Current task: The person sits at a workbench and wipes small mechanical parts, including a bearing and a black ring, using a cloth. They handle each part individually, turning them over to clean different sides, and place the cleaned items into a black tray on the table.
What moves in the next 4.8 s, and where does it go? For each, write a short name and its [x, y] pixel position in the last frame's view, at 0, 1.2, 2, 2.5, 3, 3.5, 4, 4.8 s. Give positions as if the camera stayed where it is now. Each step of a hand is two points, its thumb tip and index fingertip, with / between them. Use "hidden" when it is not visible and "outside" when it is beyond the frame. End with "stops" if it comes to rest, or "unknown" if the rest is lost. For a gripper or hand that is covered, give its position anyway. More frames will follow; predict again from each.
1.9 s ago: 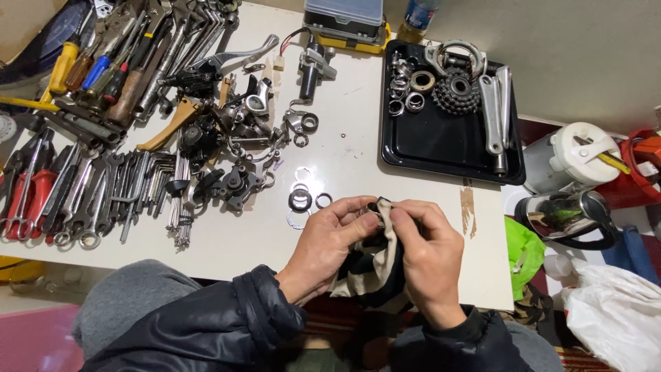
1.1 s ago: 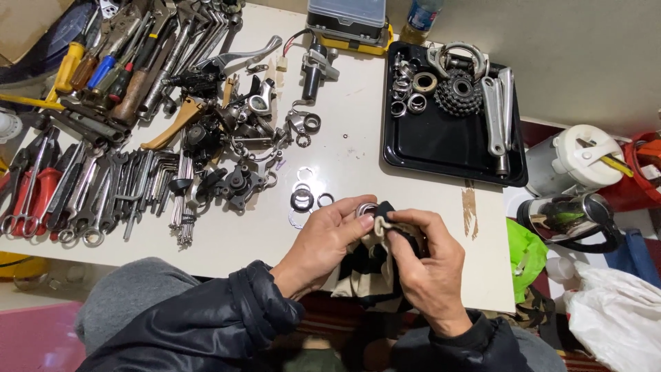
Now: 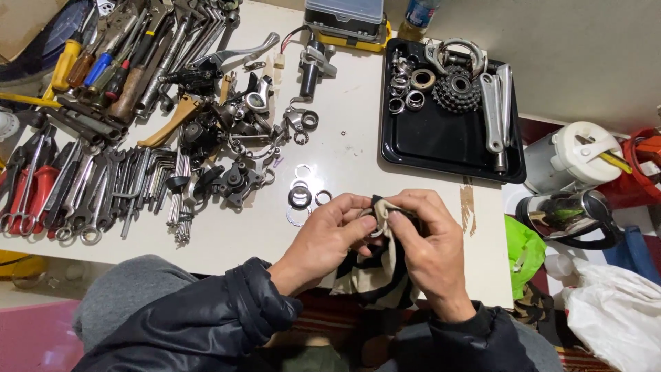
left hand: [373, 220]/[376, 206] [366, 209]/[370, 208] [378, 214]/[381, 206] [376, 215]/[375, 212] [386, 235]/[380, 231] [379, 224]/[382, 209] [379, 222]/[373, 208] [382, 230]/[371, 240]
right hand: [392, 215]/[386, 200] [387, 218]/[383, 209] [408, 205]/[406, 189] [394, 212]/[389, 202] [386, 212]/[382, 203] [394, 217]/[390, 211] [388, 217]/[386, 208] [391, 221]/[384, 224]

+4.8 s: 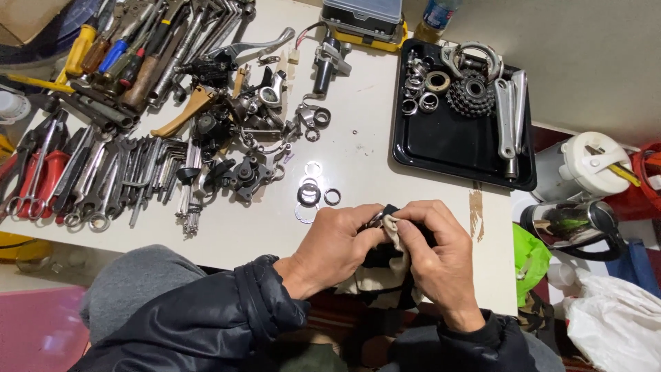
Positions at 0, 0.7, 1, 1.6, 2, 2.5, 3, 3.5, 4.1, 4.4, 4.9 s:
left hand: [391, 230]/[379, 240] [391, 228]/[392, 229] [386, 226]/[390, 213] [384, 224]/[382, 231] [385, 220]/[390, 227] [384, 225]/[388, 220] [392, 226]/[394, 209] [376, 232]/[374, 238] [372, 227]/[372, 228] [393, 228]/[384, 207] [394, 224]/[394, 206]
right hand: [401, 221]/[393, 224] [418, 206]/[417, 199] [397, 209]/[392, 203] [393, 211]/[390, 209] [394, 214]/[394, 212] [391, 211]/[392, 213] [412, 218]/[414, 200] [399, 224]/[388, 214] [394, 224]/[381, 220] [414, 216]/[414, 204] [402, 222]/[401, 209]

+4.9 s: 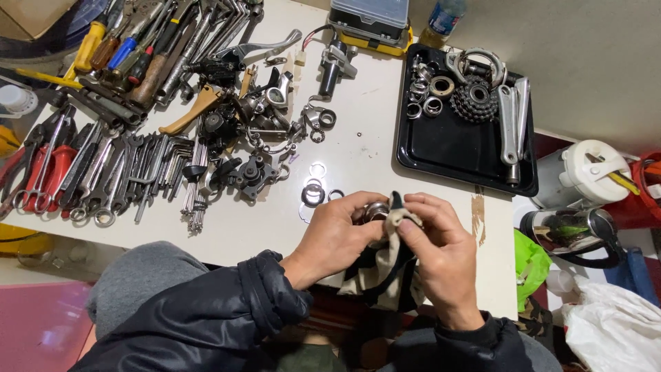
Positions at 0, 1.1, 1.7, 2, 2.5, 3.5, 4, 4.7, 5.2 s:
silver bearing cup: [374, 214] [377, 219] [386, 218] [382, 219] [375, 222] [383, 215] [386, 215] stops
left hand: [394, 223]/[394, 206] [384, 233]/[392, 218] [386, 209]/[397, 212] [377, 202]/[394, 204] [375, 212]/[392, 219] [383, 201]/[393, 225] [377, 194]/[392, 214] [394, 213]/[392, 203] [386, 204]/[391, 200]
right hand: [402, 222]/[401, 209] [415, 217]/[407, 213] [417, 209]/[414, 196] [387, 228]/[385, 199] [389, 228]/[383, 199] [400, 206]/[390, 200] [385, 222]/[385, 199] [402, 202]/[401, 201] [403, 213]/[399, 220]

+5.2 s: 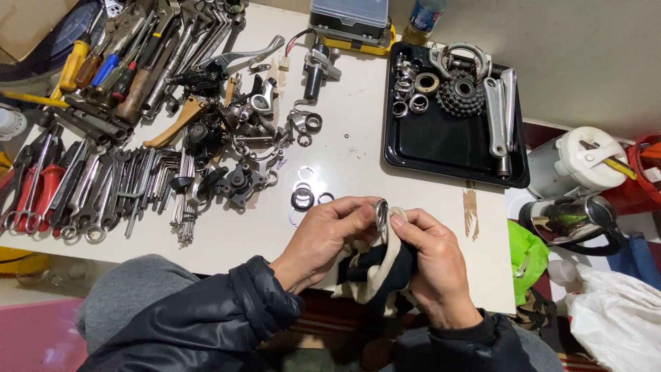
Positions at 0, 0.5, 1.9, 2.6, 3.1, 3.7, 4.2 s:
black and cream striped cloth: [380, 265] [383, 268] [365, 270] [376, 271] [445, 265] [489, 250] [501, 231]
silver bearing cup: [380, 215] [378, 228] [377, 209] [392, 216] [395, 191] [436, 88] [441, 79]
left hand: [375, 207]/[382, 202] [374, 205]/[382, 231] [376, 215]/[378, 202] [377, 209]/[381, 223] [363, 181]/[369, 192] [433, 101]/[419, 84] [432, 88]/[415, 77]
right hand: [394, 215]/[391, 222] [387, 210]/[385, 207] [383, 228]/[380, 227] [386, 231]/[383, 229] [494, 199]/[504, 193] [521, 194]/[527, 187] [516, 193]/[517, 185]

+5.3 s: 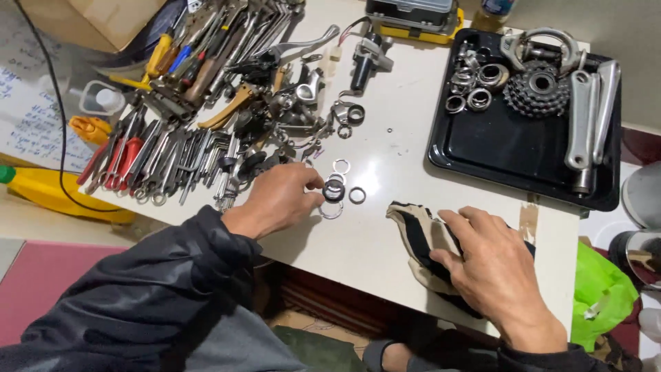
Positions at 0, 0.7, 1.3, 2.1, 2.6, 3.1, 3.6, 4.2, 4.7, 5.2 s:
black and cream striped cloth: [432, 253] [436, 257] [448, 246] [394, 252] [398, 253] [413, 256] [412, 259] [403, 247] stops
large black ring: [334, 190] [336, 204] [351, 206] hidden hidden hidden [401, 237] [393, 217] [401, 212] [393, 220]
left hand: [324, 197]/[320, 190] [341, 214]/[336, 192] [356, 213]/[353, 197] [399, 227]/[408, 229] [401, 225]/[413, 210] [408, 229]/[412, 224] [411, 236]/[417, 232] [404, 227]/[410, 222] [404, 224]/[405, 206] [403, 226]/[403, 210]
right hand: [435, 255]/[442, 215] [445, 255]/[452, 245] [456, 240]/[467, 197] [407, 208]/[401, 198] [430, 199]/[407, 201] [402, 232]/[406, 208] [412, 219]/[415, 206] [424, 205]/[413, 192] [438, 201]/[419, 204] [412, 208]/[408, 202]

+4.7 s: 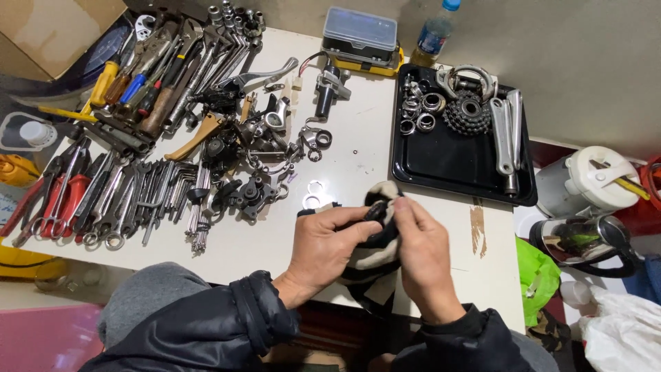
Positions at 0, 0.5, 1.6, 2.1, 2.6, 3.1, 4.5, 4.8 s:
large black ring: [375, 214] [370, 222] [369, 224] [367, 227] [371, 225] [370, 225] [357, 221] [370, 229]
left hand: [374, 226]/[372, 209] [373, 227]/[372, 213] [373, 236]/[371, 218] [368, 231]/[372, 228] [373, 232]/[379, 224] [375, 235]/[380, 225] [356, 225]/[369, 226] [371, 235]/[376, 230]
right hand: [400, 201]/[383, 206] [380, 211]/[375, 206] [389, 211]/[383, 209] [375, 216]/[375, 214] [380, 214]/[382, 210] [384, 220]/[382, 218] [378, 236]/[381, 196] [383, 228]/[375, 212]

